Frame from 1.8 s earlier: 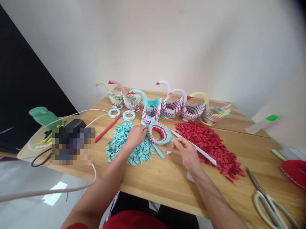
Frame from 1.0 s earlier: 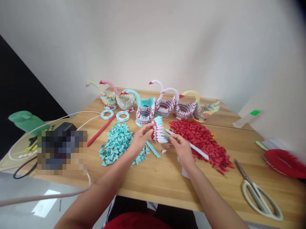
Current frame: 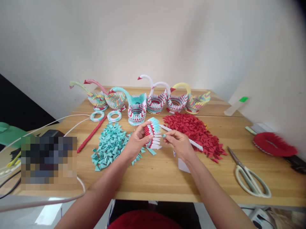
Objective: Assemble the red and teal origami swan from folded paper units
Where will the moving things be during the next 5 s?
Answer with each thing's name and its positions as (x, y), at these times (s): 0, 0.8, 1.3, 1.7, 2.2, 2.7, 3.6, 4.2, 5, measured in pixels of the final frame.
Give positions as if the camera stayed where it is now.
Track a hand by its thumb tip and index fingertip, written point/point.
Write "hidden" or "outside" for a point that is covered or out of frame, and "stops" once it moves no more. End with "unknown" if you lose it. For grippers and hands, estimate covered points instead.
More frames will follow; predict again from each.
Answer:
left hand: (154, 135)/(151, 122) (157, 137)/(154, 124) (159, 141)/(157, 127) (158, 140)/(155, 126) (159, 140)/(156, 127) (157, 139)/(155, 127) (156, 139)/(155, 127) (159, 139)/(154, 127) (159, 138)/(151, 121)
right hand: (165, 135)/(165, 136) (165, 137)/(165, 137) (163, 138)/(164, 140) (166, 136)/(166, 138) (165, 138)/(166, 139) (164, 139)/(166, 141) (165, 135)/(165, 130) (164, 137)/(162, 140) (167, 135)/(163, 129)

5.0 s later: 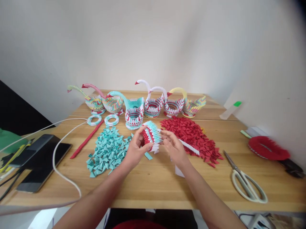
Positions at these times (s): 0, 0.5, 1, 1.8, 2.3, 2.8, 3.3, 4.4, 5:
red, teal and white origami ring (swan body): (151, 136) (156, 132) (148, 135) (149, 136) (149, 136) (150, 135) (148, 136) (150, 136) (148, 136)
left hand: (154, 142)/(147, 126) (149, 140)/(146, 125) (138, 196)/(149, 190) (140, 144)/(142, 141) (136, 146)/(138, 128) (141, 143)/(140, 131) (141, 148)/(139, 126) (151, 150)/(149, 123) (138, 140)/(142, 126)
right hand: (163, 140)/(159, 133) (159, 142)/(157, 136) (153, 147)/(146, 145) (153, 147)/(151, 145) (160, 145)/(163, 125) (155, 147)/(158, 125) (154, 148)/(158, 127) (149, 146)/(158, 123) (151, 142)/(148, 133)

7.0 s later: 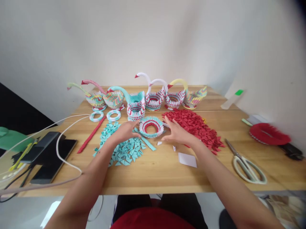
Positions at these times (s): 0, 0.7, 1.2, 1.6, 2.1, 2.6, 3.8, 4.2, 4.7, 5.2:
red, teal and white origami ring (swan body): (152, 127) (158, 121) (158, 125) (161, 128) (160, 129) (159, 130) (157, 128) stops
left hand: (140, 137)/(141, 120) (151, 131)/(143, 108) (159, 144)/(144, 109) (162, 148)/(152, 112) (162, 145)/(155, 115) (160, 141)/(154, 115) (158, 137)/(147, 110) (158, 139)/(145, 109) (159, 141)/(152, 113) (158, 139)/(150, 112)
right hand: (160, 140)/(162, 115) (165, 131)/(171, 109) (166, 137)/(168, 112) (166, 146)/(170, 110) (163, 144)/(162, 114) (160, 141)/(159, 118) (162, 140)/(161, 115) (160, 140)/(164, 114) (156, 143)/(161, 116) (158, 142)/(164, 114)

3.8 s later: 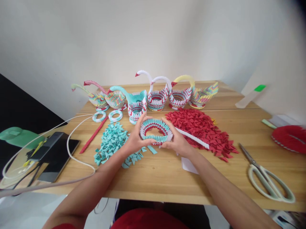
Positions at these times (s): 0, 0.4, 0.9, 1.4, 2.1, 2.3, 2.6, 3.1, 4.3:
left hand: (156, 142)/(146, 112) (156, 144)/(144, 111) (159, 146)/(151, 115) (157, 144)/(149, 114) (160, 145)/(156, 119) (160, 145)/(157, 120) (158, 141)/(152, 117) (157, 139)/(154, 118) (146, 134)/(146, 115)
right hand: (161, 145)/(162, 116) (159, 144)/(166, 115) (156, 147)/(162, 118) (157, 147)/(165, 116) (155, 147)/(161, 118) (155, 146)/(160, 118) (157, 145)/(164, 115) (157, 140)/(163, 114) (172, 128)/(166, 118)

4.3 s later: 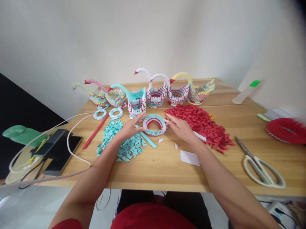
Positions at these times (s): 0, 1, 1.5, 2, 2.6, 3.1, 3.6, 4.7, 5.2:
left hand: (146, 129)/(146, 111) (152, 132)/(154, 131) (153, 134)/(156, 131) (155, 135)/(157, 130) (149, 123)/(149, 116) (152, 117)/(151, 108) (150, 120)/(150, 113) (157, 121)/(159, 115) (159, 120)/(160, 120)
right hand: (170, 123)/(164, 114) (159, 131)/(157, 134) (157, 134)/(156, 134) (157, 135)/(157, 135) (166, 124)/(164, 124) (166, 126)/(165, 116) (165, 126)/(163, 115) (161, 134)/(164, 113) (159, 135)/(163, 113)

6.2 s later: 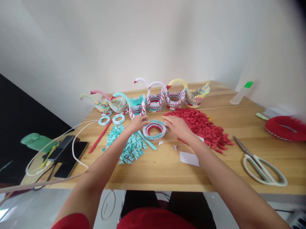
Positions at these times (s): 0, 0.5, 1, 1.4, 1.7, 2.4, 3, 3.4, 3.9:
left hand: (149, 122)/(149, 119) (150, 123)/(147, 127) (150, 123)/(149, 126) (151, 123)/(150, 124) (152, 124)/(151, 124) (153, 124)/(152, 123) (152, 122)/(151, 121) (155, 123)/(153, 124) (151, 121)/(149, 117)
right hand: (166, 121)/(161, 117) (156, 120)/(156, 121) (156, 119)/(154, 119) (155, 121)/(153, 121) (155, 122)/(154, 122) (156, 122)/(155, 122) (158, 121)/(156, 118) (157, 123)/(157, 123) (163, 120)/(165, 122)

